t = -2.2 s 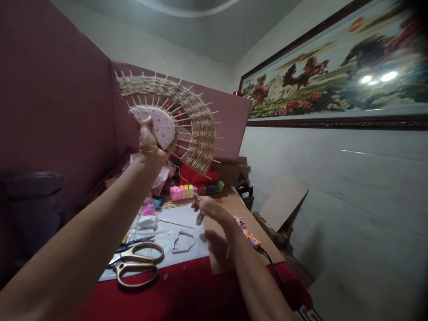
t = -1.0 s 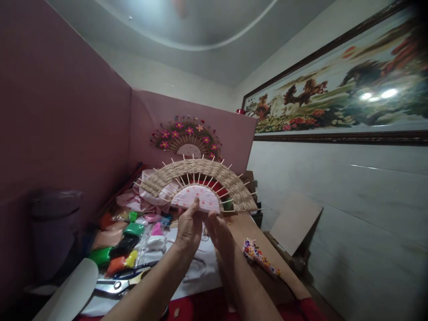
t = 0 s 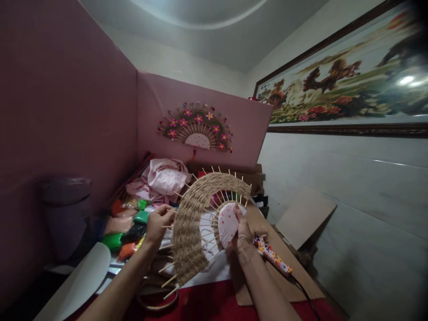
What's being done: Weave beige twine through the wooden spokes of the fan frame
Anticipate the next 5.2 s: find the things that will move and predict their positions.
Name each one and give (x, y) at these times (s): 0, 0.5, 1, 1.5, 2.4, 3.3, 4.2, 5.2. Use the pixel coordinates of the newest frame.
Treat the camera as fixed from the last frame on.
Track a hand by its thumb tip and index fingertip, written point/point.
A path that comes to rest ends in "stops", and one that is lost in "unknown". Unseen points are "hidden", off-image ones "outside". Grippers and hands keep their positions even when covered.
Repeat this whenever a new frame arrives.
woven fan frame with wooden spokes: (213, 205) (207, 218) (208, 219) (209, 217) (219, 208) (223, 205) (226, 202) (232, 200)
left hand: (180, 212)/(176, 213) (175, 207)/(175, 204) (177, 214)/(178, 207) (174, 213)/(178, 206) (180, 211)/(183, 210) (183, 215)/(187, 213) (179, 209)/(184, 219) (187, 219)/(189, 220)

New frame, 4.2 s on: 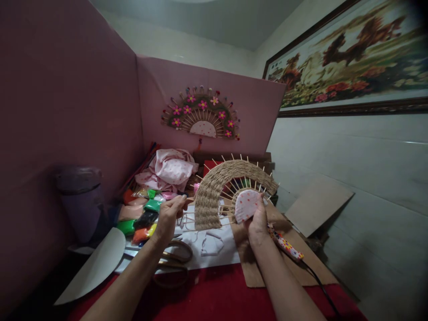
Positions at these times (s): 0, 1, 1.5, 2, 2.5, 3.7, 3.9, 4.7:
woven fan frame with wooden spokes: (233, 190) (239, 187) (240, 188) (240, 188) (243, 187) (244, 187) (243, 187) (235, 190)
left hand: (185, 196)/(191, 206) (194, 206)/(196, 207) (186, 196)/(195, 205) (184, 194)/(196, 204) (196, 204)/(196, 213) (195, 208)/(198, 209) (197, 209)/(200, 208) (194, 205)/(194, 205)
right hand: (263, 193)/(251, 194) (268, 194)/(255, 194) (267, 194)/(255, 195) (267, 195)/(254, 195) (271, 196)/(257, 195) (273, 197)/(258, 195) (272, 197)/(259, 196) (257, 196)/(250, 196)

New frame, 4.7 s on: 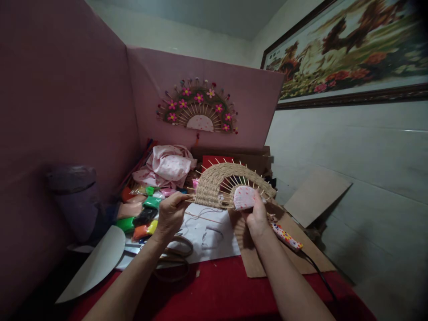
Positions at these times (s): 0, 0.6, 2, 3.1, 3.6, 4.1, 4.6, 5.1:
woven fan frame with wooden spokes: (233, 185) (236, 185) (231, 187) (225, 196) (223, 205) (222, 206) (225, 182) (212, 175)
left hand: (192, 200)/(192, 201) (187, 199)/(187, 204) (188, 199)/(187, 199) (189, 200)/(189, 201) (188, 199)/(185, 201) (190, 200)/(190, 201) (190, 202)/(193, 203) (200, 209)/(205, 200)
right hand: (256, 189)/(248, 190) (259, 188)/(252, 189) (253, 187)/(249, 188) (247, 186)/(247, 188) (243, 189)/(244, 189) (244, 188)/(244, 185) (245, 188)/(240, 184) (238, 187)/(226, 184)

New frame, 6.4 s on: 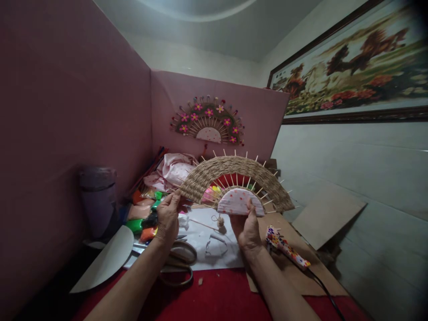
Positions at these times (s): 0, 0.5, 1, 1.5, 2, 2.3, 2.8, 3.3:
woven fan frame with wooden spokes: (235, 183) (235, 184) (236, 184) (237, 184) (233, 186) (231, 186) (229, 187) (227, 189)
left hand: (181, 192)/(184, 196) (185, 194)/(188, 198) (181, 195)/(182, 186) (185, 197)/(187, 190) (185, 196)/(183, 187) (184, 196)/(181, 187) stops
right hand: (249, 200)/(243, 193) (250, 199)/(244, 194) (248, 200)/(243, 195) (247, 201)/(243, 196) (242, 202)/(238, 197) (240, 203)/(237, 198) (238, 205)/(235, 200) (235, 206)/(233, 200)

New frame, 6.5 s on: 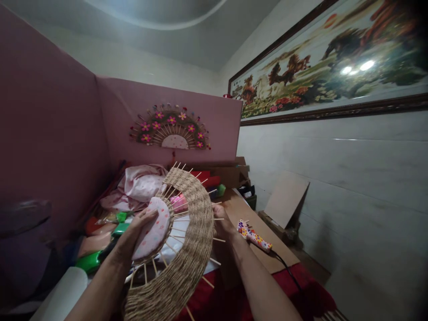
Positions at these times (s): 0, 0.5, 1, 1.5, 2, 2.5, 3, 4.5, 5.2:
small ball of beige twine: hidden hidden hidden hidden hidden hidden (216, 238) (225, 240) (225, 240)
right hand: (207, 203)/(203, 205) (208, 207)/(207, 208) (209, 204)/(206, 202) (211, 204)/(208, 200) (219, 199)/(212, 202) (212, 205)/(210, 206) (212, 206)/(210, 209) (222, 199)/(221, 206) (216, 202)/(213, 201)

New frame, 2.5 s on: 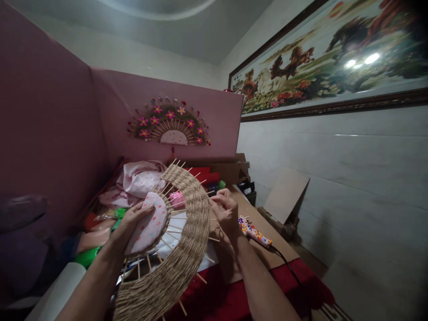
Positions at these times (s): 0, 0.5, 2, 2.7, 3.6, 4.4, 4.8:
small ball of beige twine: hidden (215, 235) (224, 236) stops
right hand: (211, 201)/(209, 203) (211, 203)/(209, 205) (222, 196)/(221, 202) (216, 198)/(213, 197) (225, 193)/(221, 199) (215, 197)/(213, 201) (211, 201)/(210, 200)

